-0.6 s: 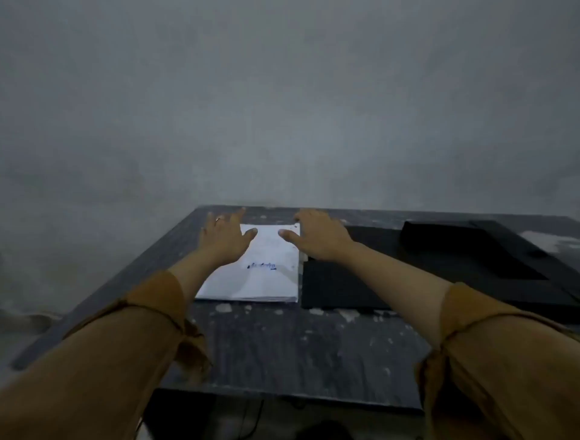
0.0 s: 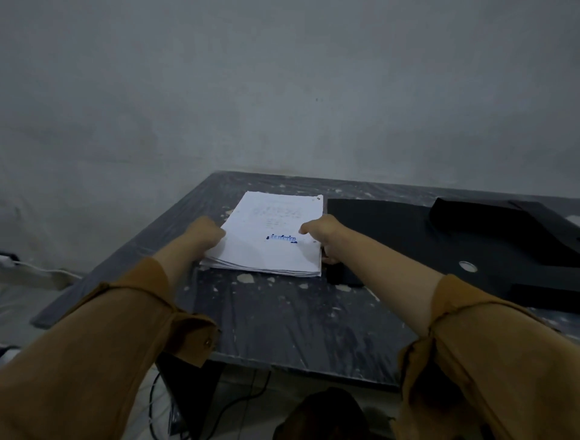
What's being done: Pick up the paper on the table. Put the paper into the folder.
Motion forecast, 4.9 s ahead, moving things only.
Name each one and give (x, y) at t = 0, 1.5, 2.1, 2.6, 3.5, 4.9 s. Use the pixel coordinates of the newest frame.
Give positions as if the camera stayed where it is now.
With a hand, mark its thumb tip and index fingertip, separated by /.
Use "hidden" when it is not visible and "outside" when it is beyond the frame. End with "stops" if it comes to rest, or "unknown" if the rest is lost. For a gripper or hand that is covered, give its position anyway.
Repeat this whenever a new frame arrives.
stack of white paper with blue stamp: (273, 228) (417, 169) (431, 168) (430, 170) (406, 200) (477, 240)
left hand: (220, 234)/(209, 242) (361, 172)/(345, 149) (382, 49)/(365, 68) (384, 56)/(360, 77) (371, 222)/(353, 208) (429, 254)/(415, 245)
right hand: (301, 232)/(307, 232) (449, 187)/(447, 169) (500, 67)/(478, 88) (508, 59)/(479, 91) (438, 227)/(432, 225) (502, 272)/(491, 244)

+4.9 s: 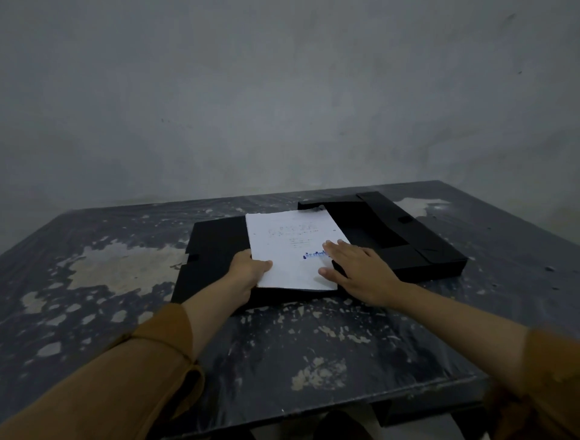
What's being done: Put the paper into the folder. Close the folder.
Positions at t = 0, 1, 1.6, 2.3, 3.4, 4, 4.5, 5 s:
stack of white paper with blue stamp: (295, 245) (364, 226) (322, 241) (346, 231) (339, 265) (339, 265) (339, 265) hidden
black box folder: (362, 238) (343, 251) (313, 259) (316, 257) (303, 260) (321, 270) (341, 242) (345, 252)
left hand: (270, 264)/(264, 256) (304, 259)/(300, 251) (267, 267)/(268, 256) (297, 262)/(299, 255) (178, 291)/(136, 269) (206, 221)/(211, 206) (304, 268)/(299, 251) (306, 266)/(307, 259)
right hand: (319, 270)/(323, 242) (396, 236)/(393, 225) (359, 240)/(357, 230) (356, 245)/(364, 227) (264, 295)/(240, 304) (274, 249)/(267, 253) (357, 247)/(346, 246) (353, 271)/(347, 259)

